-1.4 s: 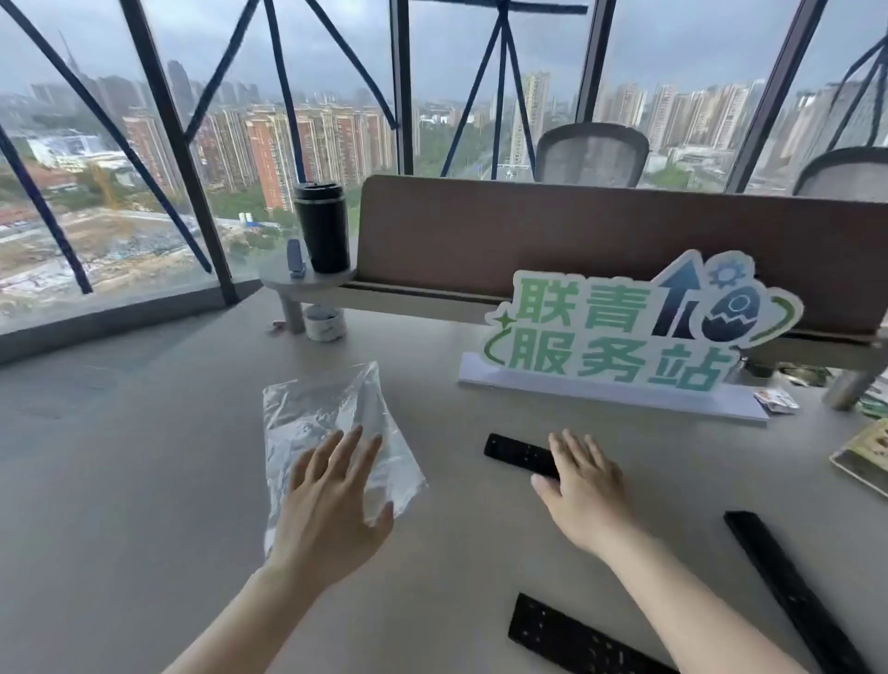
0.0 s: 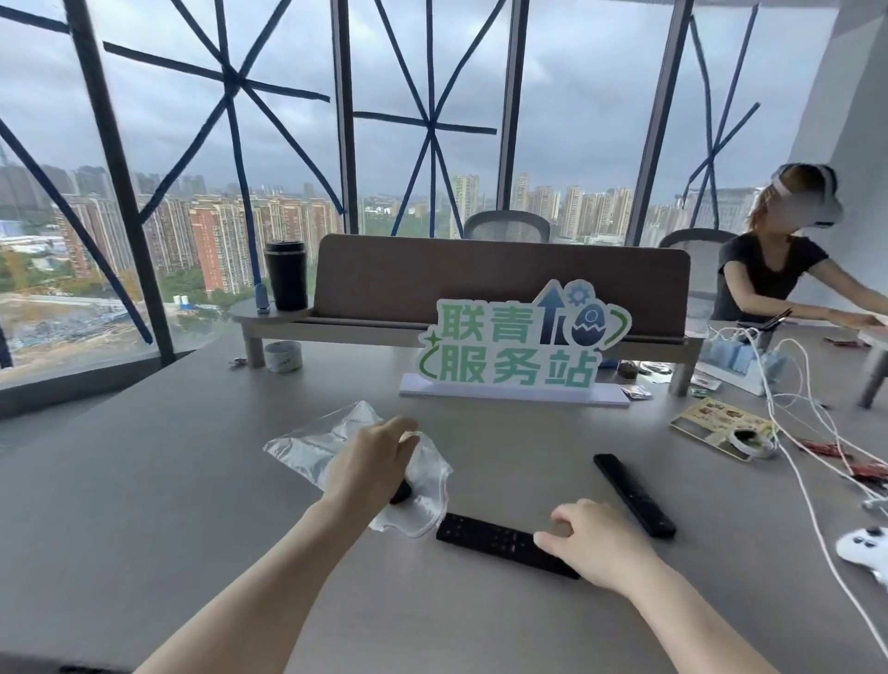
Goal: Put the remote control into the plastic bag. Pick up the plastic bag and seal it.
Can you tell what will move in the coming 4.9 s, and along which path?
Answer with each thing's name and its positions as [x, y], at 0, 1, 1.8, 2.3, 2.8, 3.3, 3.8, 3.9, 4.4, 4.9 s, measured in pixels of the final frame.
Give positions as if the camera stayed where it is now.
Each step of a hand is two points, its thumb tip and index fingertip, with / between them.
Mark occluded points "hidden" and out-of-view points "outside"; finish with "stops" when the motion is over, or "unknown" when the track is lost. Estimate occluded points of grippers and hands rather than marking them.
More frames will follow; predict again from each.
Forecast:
clear plastic zip bag: [361, 466] [376, 483] [410, 492] [403, 497] [404, 488] [452, 457] [498, 452] [504, 455] [501, 453] [485, 462]
small black remote control: [388, 485] [339, 486] [365, 475] [361, 475] [418, 496] [490, 522] [518, 527] [515, 525] [509, 526] [490, 539]
wide black remote control: [509, 545] hidden [439, 508] [421, 516] [415, 517] [456, 518] [485, 519] [487, 517] [498, 523] [491, 530]
long slim black remote control: [634, 495] [634, 495] [585, 520] [447, 493] [419, 491] [418, 505] [445, 504] [451, 502] [466, 506] [457, 514]
left hand: [412, 431]/[417, 420] [424, 453]/[414, 476] [462, 458]/[466, 465] [447, 470]/[451, 481] [363, 505]/[383, 481] [380, 356]/[379, 341] [415, 348]/[416, 351] [445, 356]/[445, 354] [457, 347]/[460, 349] [455, 330]/[464, 337]
right hand: [537, 532]/[550, 522] [568, 496]/[552, 501] [604, 515]/[620, 537] [510, 500]/[512, 482] [516, 470]/[495, 464] [529, 327]/[523, 336] [596, 324]/[587, 344] [514, 340]/[519, 313] [474, 345]/[480, 349] [473, 320]/[475, 328]

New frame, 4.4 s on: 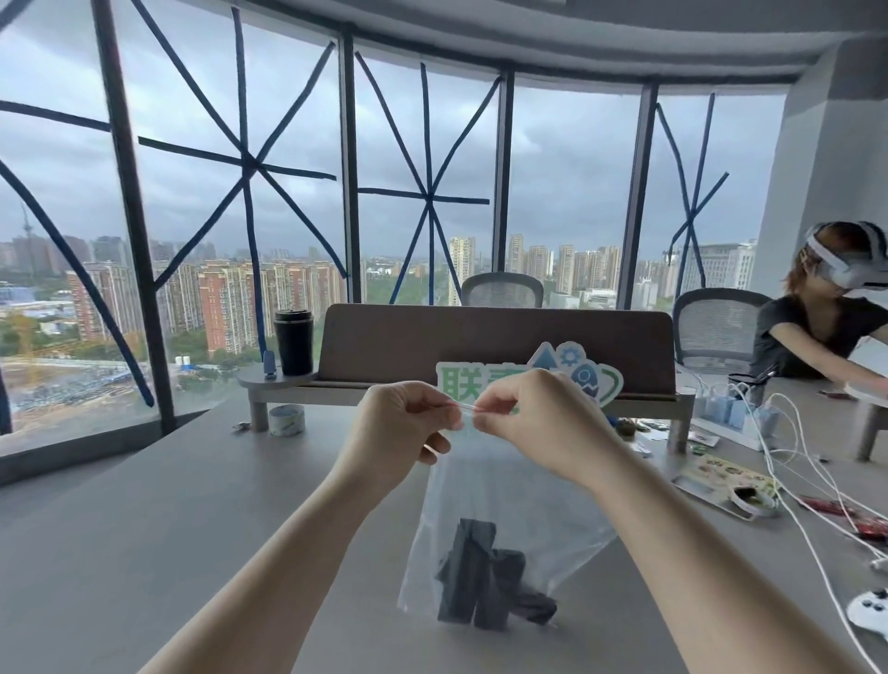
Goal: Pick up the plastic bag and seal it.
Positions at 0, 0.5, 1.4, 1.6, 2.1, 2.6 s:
clear plastic zip bag: [497, 517] [481, 526] [481, 525] [479, 527] [463, 516] [403, 499]
small black remote control: [511, 595] [490, 606] [480, 606] [478, 609] [456, 599] [389, 588]
wide black remote control: [498, 589] [490, 596] [487, 602] [485, 603] [470, 593] [405, 579]
long slim black remote control: [465, 571] [456, 579] [454, 580] [452, 583] [438, 569] [375, 556]
left hand: [453, 415]/[456, 417] [451, 400]/[459, 406] [443, 404]/[448, 412] [441, 403]/[451, 411] [410, 392]/[422, 399] [341, 378]/[349, 384]
right hand: [469, 413]/[474, 416] [467, 391]/[469, 397] [458, 397]/[469, 418] [456, 399]/[468, 419] [474, 395]/[483, 416] [498, 423]/[507, 442]

